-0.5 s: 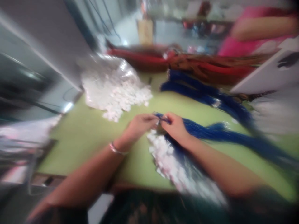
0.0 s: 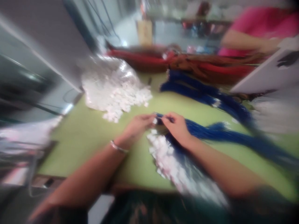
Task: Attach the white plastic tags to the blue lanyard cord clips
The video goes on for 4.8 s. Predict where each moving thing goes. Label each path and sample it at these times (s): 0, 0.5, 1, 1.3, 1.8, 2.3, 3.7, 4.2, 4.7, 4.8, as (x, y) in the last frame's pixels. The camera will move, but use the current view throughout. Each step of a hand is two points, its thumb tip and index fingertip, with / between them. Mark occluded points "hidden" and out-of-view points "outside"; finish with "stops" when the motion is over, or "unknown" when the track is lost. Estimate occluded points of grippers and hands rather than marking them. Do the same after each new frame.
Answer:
small white plastic tag: (155, 121) (157, 120) (158, 121) (162, 129) hidden hidden hidden hidden hidden hidden
small white plastic tag: hidden hidden hidden hidden hidden (151, 120) (158, 121) (164, 132) hidden hidden
left hand: (156, 119)/(158, 118) (157, 122)/(157, 119) (157, 122)/(157, 121) (161, 130)/(162, 130) (130, 110)/(131, 110) (151, 116)/(152, 116) (158, 122)/(158, 121) (165, 133)/(168, 134) (152, 123)/(149, 120) (150, 124)/(149, 122)
right hand: (163, 119)/(163, 122) (163, 121)/(164, 124) (164, 123)/(164, 126) (163, 118)/(163, 122) (162, 118)/(160, 117) (162, 120)/(163, 123) (163, 123)/(164, 126) (166, 113)/(167, 118) (164, 117)/(161, 116) (161, 119)/(160, 120)

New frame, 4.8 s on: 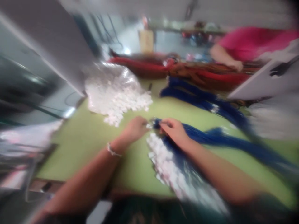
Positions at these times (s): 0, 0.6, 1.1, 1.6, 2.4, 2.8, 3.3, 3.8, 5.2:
small white plastic tag: (149, 126) (156, 124) (157, 126) (157, 126) (155, 131) (155, 131) hidden hidden hidden
small white plastic tag: hidden hidden hidden hidden hidden (142, 113) (155, 123) (156, 125) (159, 132)
left hand: (150, 128)/(149, 126) (158, 123)/(159, 124) (156, 124)/(157, 125) (157, 125)/(157, 126) (146, 115)/(148, 111) (143, 115)/(145, 111) (155, 121)/(155, 124) (157, 121)/(155, 126) (161, 134)/(163, 133)
right hand: (161, 123)/(160, 125) (163, 126)/(163, 129) (163, 129)/(161, 131) (163, 128)/(161, 131) (162, 124)/(160, 122) (161, 124)/(160, 125) (160, 128)/(160, 130) (162, 129)/(162, 131) (163, 123)/(163, 125)

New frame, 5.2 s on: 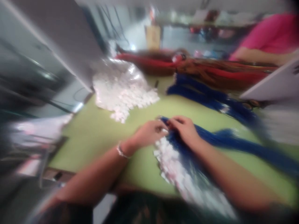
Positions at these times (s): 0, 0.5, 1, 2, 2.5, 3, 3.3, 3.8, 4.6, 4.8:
small white plastic tag: hidden hidden hidden (161, 123) (163, 124) (162, 124) (162, 125) (165, 134) hidden hidden
right hand: (169, 121)/(169, 123) (171, 120)/(164, 119) (167, 124)/(167, 124) (167, 126)/(167, 128) (168, 126)/(168, 129) (166, 128)/(167, 130) (167, 127)/(165, 129) (168, 123)/(167, 127) (167, 124)/(163, 119) (167, 125)/(165, 120)

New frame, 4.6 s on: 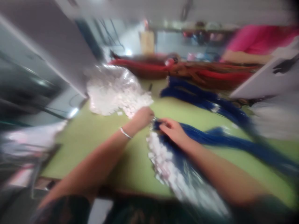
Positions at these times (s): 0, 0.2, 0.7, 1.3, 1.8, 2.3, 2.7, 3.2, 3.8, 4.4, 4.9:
small white plastic tag: hidden hidden hidden (153, 124) (155, 126) (156, 128) (156, 128) (156, 128) (157, 129) hidden hidden
left hand: (153, 115)/(153, 119) (147, 112)/(149, 112) (139, 124)/(143, 125) (154, 124)/(154, 121) (155, 123)/(156, 125) (154, 124)/(155, 128) (154, 125)/(155, 129) (157, 129)/(158, 129) (159, 130)/(159, 130) (151, 121)/(154, 123) (156, 115)/(159, 116)
right hand: (160, 125)/(157, 121) (160, 127)/(158, 122) (164, 136)/(159, 131) (159, 127)/(159, 131) (161, 129)/(161, 133) (161, 131)/(161, 135) (161, 131)/(161, 135) (161, 132)/(162, 136) (162, 131)/(162, 135) (157, 129)/(159, 126) (157, 130)/(158, 128)

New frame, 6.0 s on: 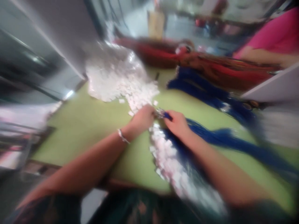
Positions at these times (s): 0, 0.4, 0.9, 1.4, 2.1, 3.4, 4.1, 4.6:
small white plastic tag: hidden hidden (139, 112) (160, 114) (162, 114) (160, 114) hidden hidden
left hand: (154, 115)/(154, 117) (149, 111)/(151, 111) (140, 114)/(141, 115) (161, 112)/(160, 112) (163, 115)/(162, 115) (161, 118)/(159, 117) (155, 104)/(156, 103) (155, 101)/(158, 99)
right hand: (164, 118)/(161, 116) (164, 117)/(164, 118) (167, 116)/(166, 117) (168, 114)/(170, 118) (169, 118)/(170, 120) (168, 121)/(167, 122) (168, 114)/(169, 116) (168, 113)/(168, 115)

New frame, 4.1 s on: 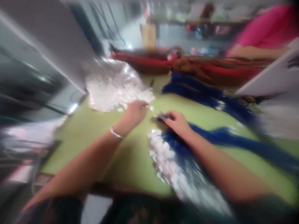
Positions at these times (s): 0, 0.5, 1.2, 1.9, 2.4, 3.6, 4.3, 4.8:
small white plastic tag: (147, 107) (149, 106) (157, 119) (157, 120) (159, 132) hidden hidden hidden
small white plastic tag: hidden hidden hidden hidden (145, 115) (158, 120) stops
left hand: (150, 110)/(151, 108) (150, 107)/(152, 105) (157, 118)/(157, 123) (160, 120)/(160, 124) (151, 117)/(150, 117) (157, 121)/(158, 121) (157, 121)/(157, 119) (158, 123)/(158, 122)
right hand: (162, 118)/(165, 120) (163, 117)/(163, 119) (163, 122)/(166, 125) (164, 125)/(165, 126) (163, 118)/(163, 118) (161, 121)/(160, 123) (162, 121)/(166, 125) (163, 123)/(166, 126)

